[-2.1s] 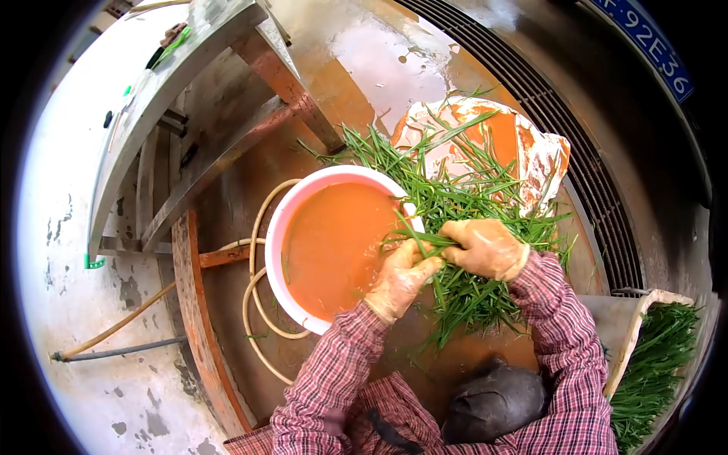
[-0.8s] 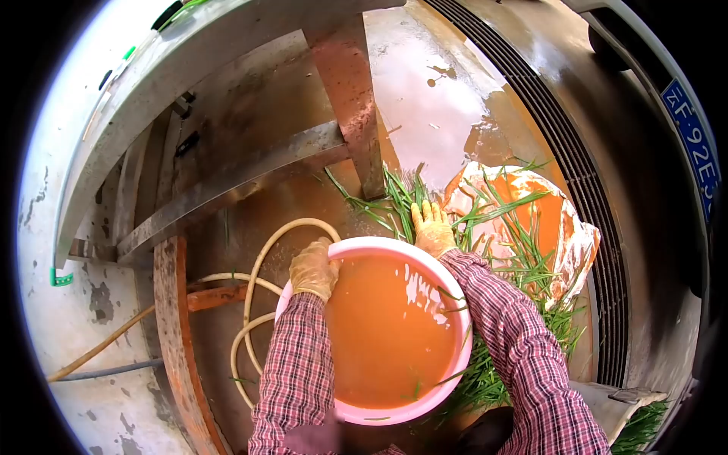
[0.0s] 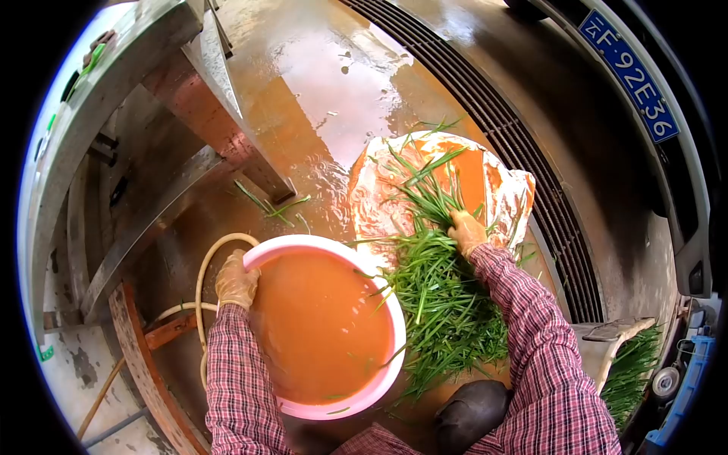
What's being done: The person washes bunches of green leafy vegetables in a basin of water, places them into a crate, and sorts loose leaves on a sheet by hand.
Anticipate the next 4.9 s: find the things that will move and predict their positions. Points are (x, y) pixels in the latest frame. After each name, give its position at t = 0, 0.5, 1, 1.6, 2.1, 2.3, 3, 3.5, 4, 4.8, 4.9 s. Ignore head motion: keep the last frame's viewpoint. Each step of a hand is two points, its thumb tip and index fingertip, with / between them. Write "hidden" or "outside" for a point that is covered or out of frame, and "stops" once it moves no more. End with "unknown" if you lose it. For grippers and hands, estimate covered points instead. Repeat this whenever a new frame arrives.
pile of loose green leaves: (446, 290) (453, 299) (449, 289) (446, 300) (451, 305) (450, 306) (465, 300) (479, 290) (468, 275) (475, 284) (475, 284)
left hand: (254, 270)/(244, 259) (260, 277)/(244, 256) (465, 367)/(450, 338) (425, 350)/(395, 334) (420, 350)/(390, 338) (414, 347)/(394, 339) (445, 354)/(427, 347) (466, 318)/(466, 304) (453, 331)/(425, 315) (409, 359)/(398, 350) (396, 359)/(382, 350)
right hand: (450, 227)/(452, 212) (436, 252)/(438, 232) (436, 256)/(441, 240) (449, 264)/(452, 247) (459, 277)/(464, 260) (466, 279)/(469, 262) (465, 344)/(498, 308) (497, 308)/(489, 292) (490, 321)/(509, 290) (482, 352)/(484, 332) (497, 346)/(502, 328)

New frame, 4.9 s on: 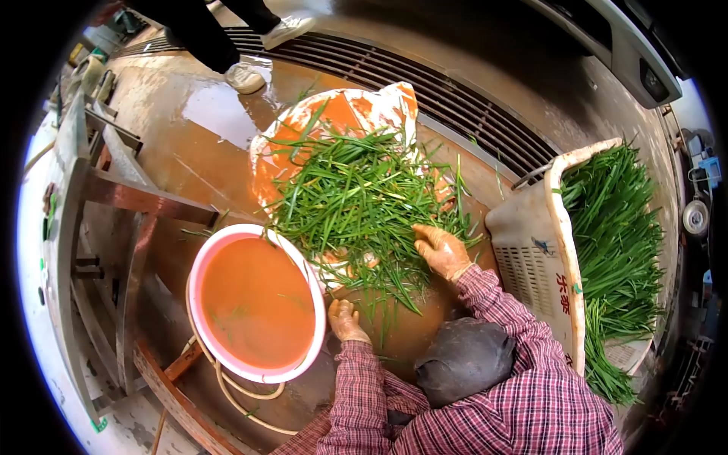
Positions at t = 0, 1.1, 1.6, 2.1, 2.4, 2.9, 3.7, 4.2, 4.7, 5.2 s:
left hand: (345, 301)/(336, 300) (402, 266)/(382, 267) (386, 279)/(376, 269) (333, 191)/(343, 189) (337, 193)/(309, 204) (355, 252)/(325, 256) (393, 313)/(388, 310) (346, 239)/(338, 237) (379, 287)/(370, 280) (353, 293)/(348, 289)
right hand: (420, 244)/(420, 225) (399, 297)/(396, 271) (444, 228)/(454, 213) (433, 243)/(438, 225) (436, 242)/(437, 237) (405, 255)/(429, 221) (404, 225)/(406, 214) (411, 250)/(412, 233) (396, 275)/(399, 269) (397, 255)/(398, 248)

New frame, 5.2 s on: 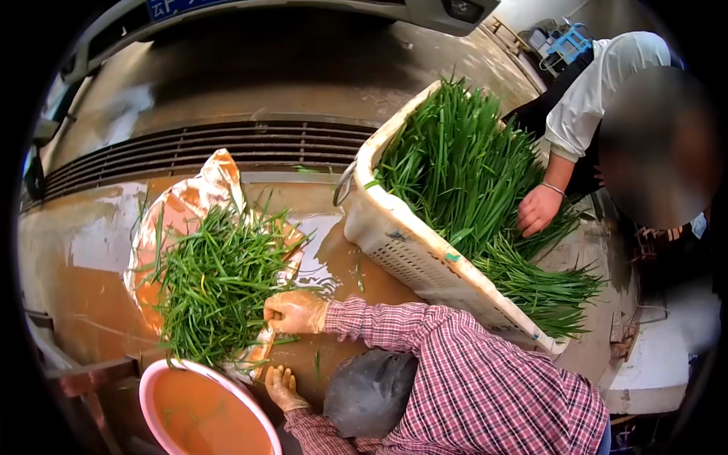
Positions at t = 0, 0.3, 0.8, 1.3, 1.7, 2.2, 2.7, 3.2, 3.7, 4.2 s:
left hand: (274, 369)/(270, 367) (283, 359)/(280, 357) (285, 363)/(280, 360) (279, 363)/(277, 359) (280, 363)/(278, 360) (226, 344)/(228, 342) (218, 373)/(205, 364) (216, 344)/(180, 337) (223, 370)/(207, 355) (215, 364)/(205, 352)
right hand: (273, 324)/(272, 316) (294, 325)/(283, 315) (300, 335)/(294, 330) (303, 334)/(297, 330) (300, 333)/(298, 328) (227, 329)/(237, 319) (210, 367)/(207, 356) (207, 354)/(180, 307) (388, 327)/(371, 307) (543, 309)/(548, 286)

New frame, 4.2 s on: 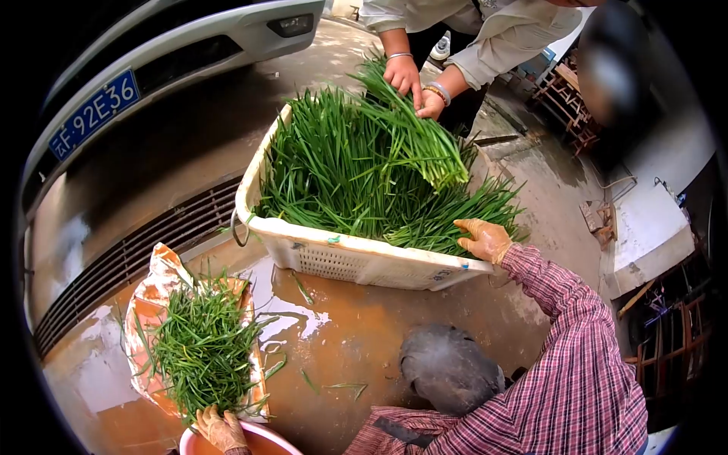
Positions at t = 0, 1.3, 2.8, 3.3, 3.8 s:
few long green stalks: hidden (284, 215) (283, 318) stops
right hand: (460, 241)/(456, 219) (279, 230)/(281, 258) unknown

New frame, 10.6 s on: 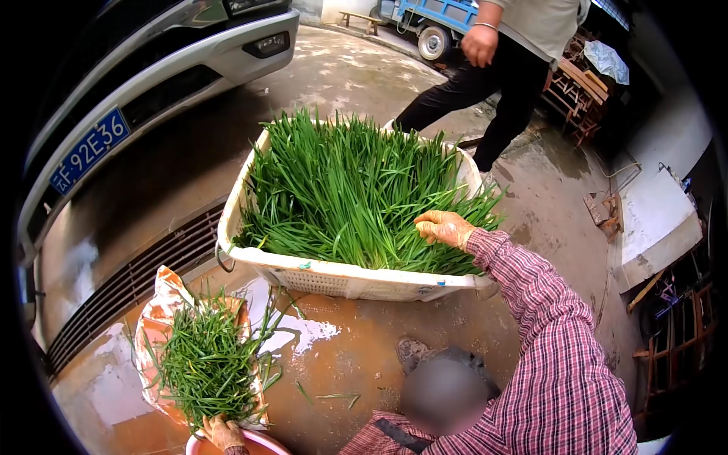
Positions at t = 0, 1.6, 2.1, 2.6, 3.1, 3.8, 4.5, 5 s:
few long green stalks: (264, 330) (264, 330) (264, 330) (264, 330) (264, 330) (273, 372) (191, 381) (193, 392)

